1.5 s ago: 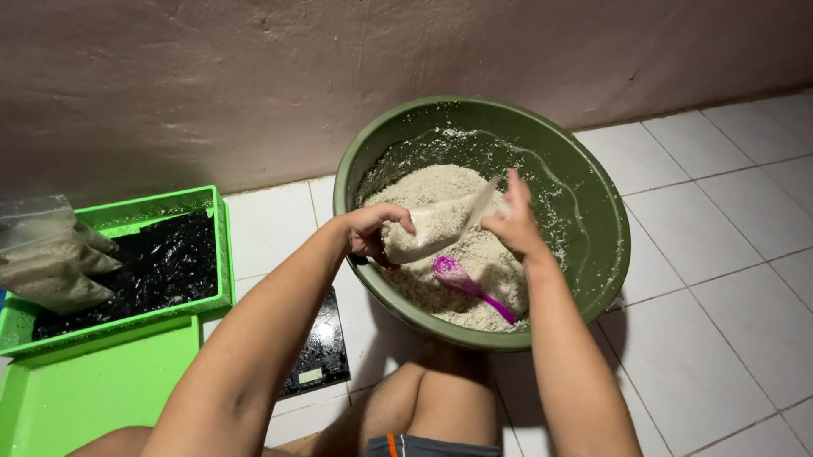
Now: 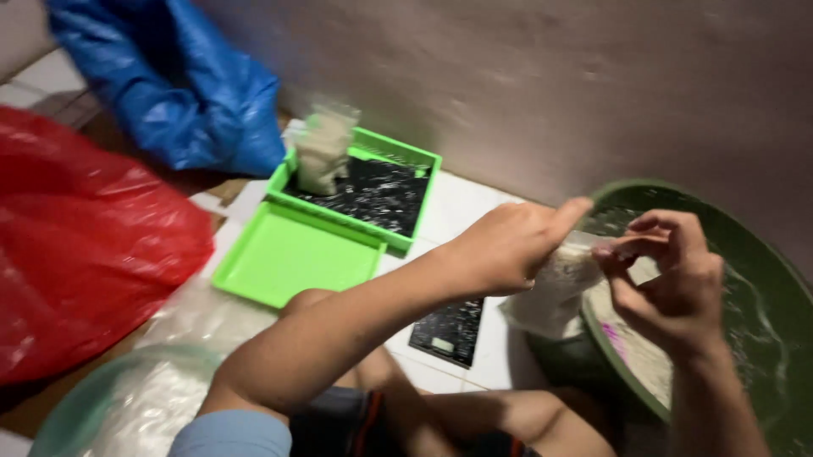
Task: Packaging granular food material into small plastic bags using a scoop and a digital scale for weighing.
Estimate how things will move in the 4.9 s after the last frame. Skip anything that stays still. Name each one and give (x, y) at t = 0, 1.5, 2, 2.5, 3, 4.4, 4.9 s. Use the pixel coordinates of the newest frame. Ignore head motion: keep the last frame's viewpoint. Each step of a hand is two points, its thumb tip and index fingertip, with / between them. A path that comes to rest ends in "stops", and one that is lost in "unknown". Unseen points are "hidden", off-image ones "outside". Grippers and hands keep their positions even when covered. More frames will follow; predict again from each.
filled clear zip bag: (559, 287) (314, 164) (309, 170) stops
left hand: (540, 252)/(577, 198) (323, 173)/(284, 133) (326, 202)/(272, 167) (234, 407)/(192, 388) (225, 425)/(162, 383) (431, 337)/(433, 270) (410, 331)/(437, 261)

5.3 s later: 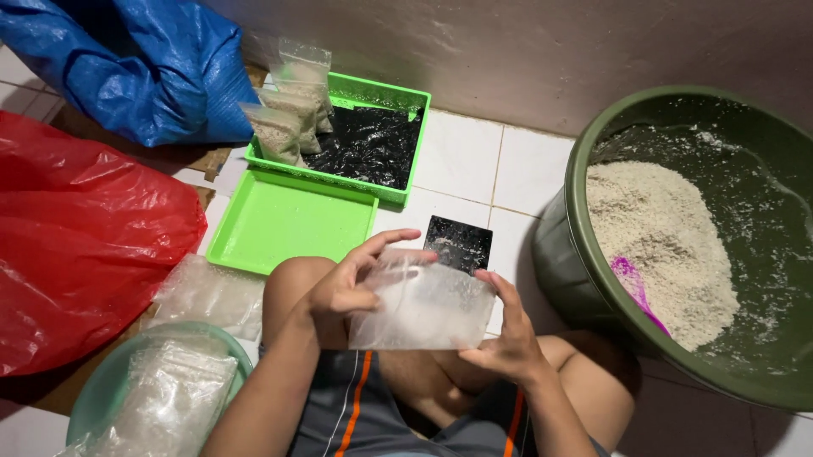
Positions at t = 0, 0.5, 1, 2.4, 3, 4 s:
clear plastic zip bag: (419, 306) (423, 312) (425, 314) (680, 177) (661, 195) (658, 200)
purple plastic scoop: (631, 283) (631, 283) (631, 283) (631, 283) (638, 287) (677, 275)
left hand: (369, 307)/(415, 233) (413, 292)/(414, 246) (418, 286)/(422, 250) (708, 259)/(706, 104) (674, 254)/(662, 158) (676, 246)/(664, 168)
right hand: (459, 344)/(491, 275) (465, 337)/(497, 299) (459, 343)/(504, 293) (676, 260)/(713, 222) (660, 313)/(659, 325) (702, 289)/(706, 305)

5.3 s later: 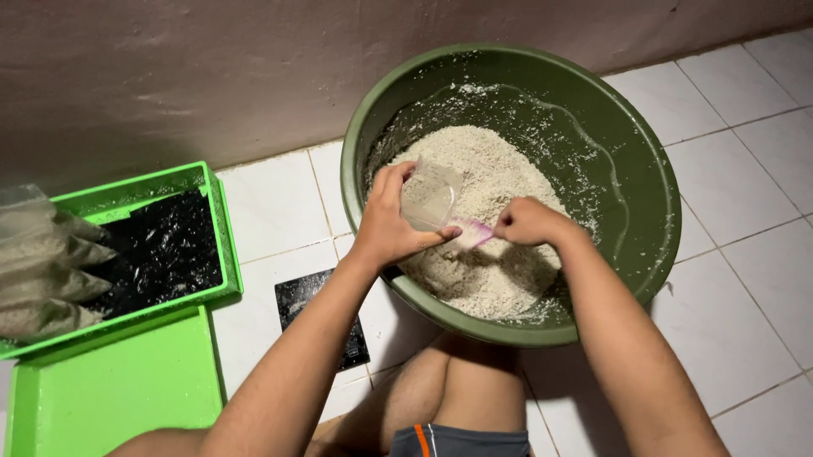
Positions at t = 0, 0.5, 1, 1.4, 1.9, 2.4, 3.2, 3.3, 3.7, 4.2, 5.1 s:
clear plastic zip bag: (428, 198) (421, 193) (432, 195) (430, 194) (435, 209) (439, 222) (431, 197) stops
purple plastic scoop: (474, 234) (510, 153) (453, 179) (525, 167) (519, 239) (491, 258) (527, 193) (525, 170) (476, 178) (474, 247) (502, 159)
left hand: (455, 234)/(416, 165) (452, 237)/(405, 158) (453, 241)/(411, 160) (454, 246)/(413, 156) (446, 262)/(426, 163) (446, 271)/(437, 171) (449, 242)/(408, 158) (451, 238)/(400, 149) (450, 239)/(395, 152) (452, 242)/(410, 159) (454, 238)/(397, 152)
right hand: (503, 238)/(510, 243) (557, 189)/(552, 181) (485, 217)/(499, 214) (575, 192)/(592, 197) (538, 240)/(545, 245) (512, 260)/(514, 262) (576, 218)/(572, 211) (585, 203)/(581, 192) (514, 219)/(526, 205) (498, 249)/(504, 252) (559, 193)/(554, 180)

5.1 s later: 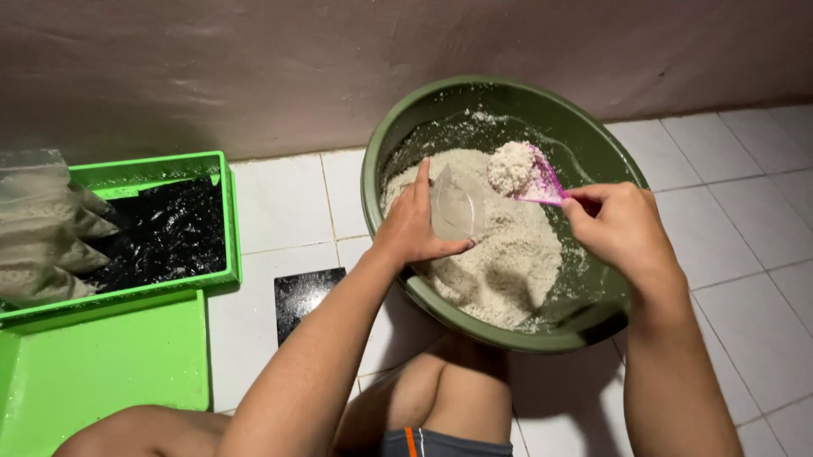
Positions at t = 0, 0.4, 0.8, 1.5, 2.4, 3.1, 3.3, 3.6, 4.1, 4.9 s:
purple plastic scoop: (525, 175) (492, 190) (517, 181) (490, 229) (537, 189) (505, 276) (510, 242) (530, 187) (520, 171) (495, 252)
right hand: (575, 210)/(570, 199) (527, 223)/(526, 217) (559, 205)/(554, 202) (513, 237)/(511, 237) (572, 220)/(578, 220) (528, 273)/(529, 278) (538, 251)/(535, 253) (574, 225)/(565, 215) (559, 214)/(561, 209) (519, 256)/(518, 261)

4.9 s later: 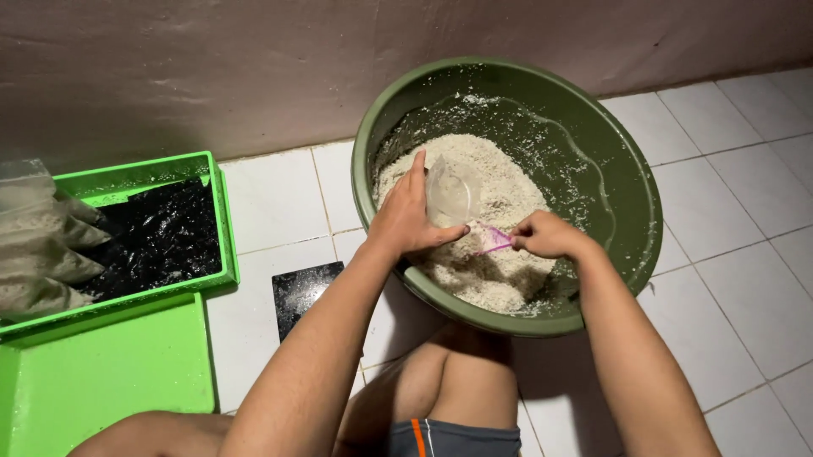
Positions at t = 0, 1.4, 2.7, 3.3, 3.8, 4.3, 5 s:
purple plastic scoop: (492, 240) (503, 223) (484, 174) (472, 235) (489, 201) (513, 161) (520, 164)
right hand: (516, 243)/(515, 248) (531, 230)/(532, 226) (521, 209)/(525, 208) (487, 237)/(490, 242) (509, 211)/(504, 209) (546, 192)/(542, 182) (564, 198)/(561, 204)

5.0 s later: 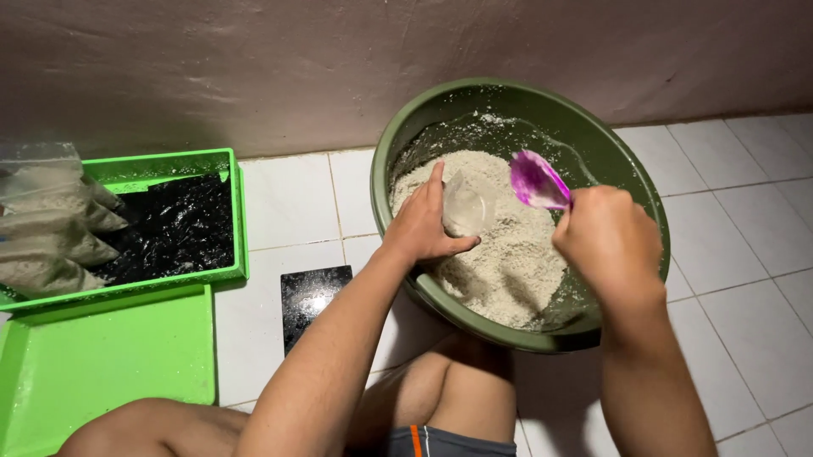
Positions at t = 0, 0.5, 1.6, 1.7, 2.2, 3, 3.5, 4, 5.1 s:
clear plastic zip bag: (466, 207) (467, 208) (466, 207) (465, 208) (465, 204) (470, 225) (472, 235) (474, 231) (484, 221)
purple plastic scoop: (539, 182) (474, 268) (561, 191) (548, 188) (541, 190) (504, 269) stops
left hand: (473, 244)/(438, 164) (473, 244)/(439, 165) (472, 243)/(438, 159) (472, 245)/(437, 160) (473, 241)/(437, 162) (443, 212)/(444, 168) (453, 216)/(446, 192) (453, 217)/(450, 195) (452, 210)/(452, 185)
right hand: (581, 218)/(577, 223) (501, 268)/(500, 271) (613, 230)/(611, 215) (599, 232)/(591, 210) (578, 232)/(576, 225) (500, 225)/(500, 221) (516, 224)/(506, 224) (512, 230)/(500, 233) (523, 213)/(524, 212)

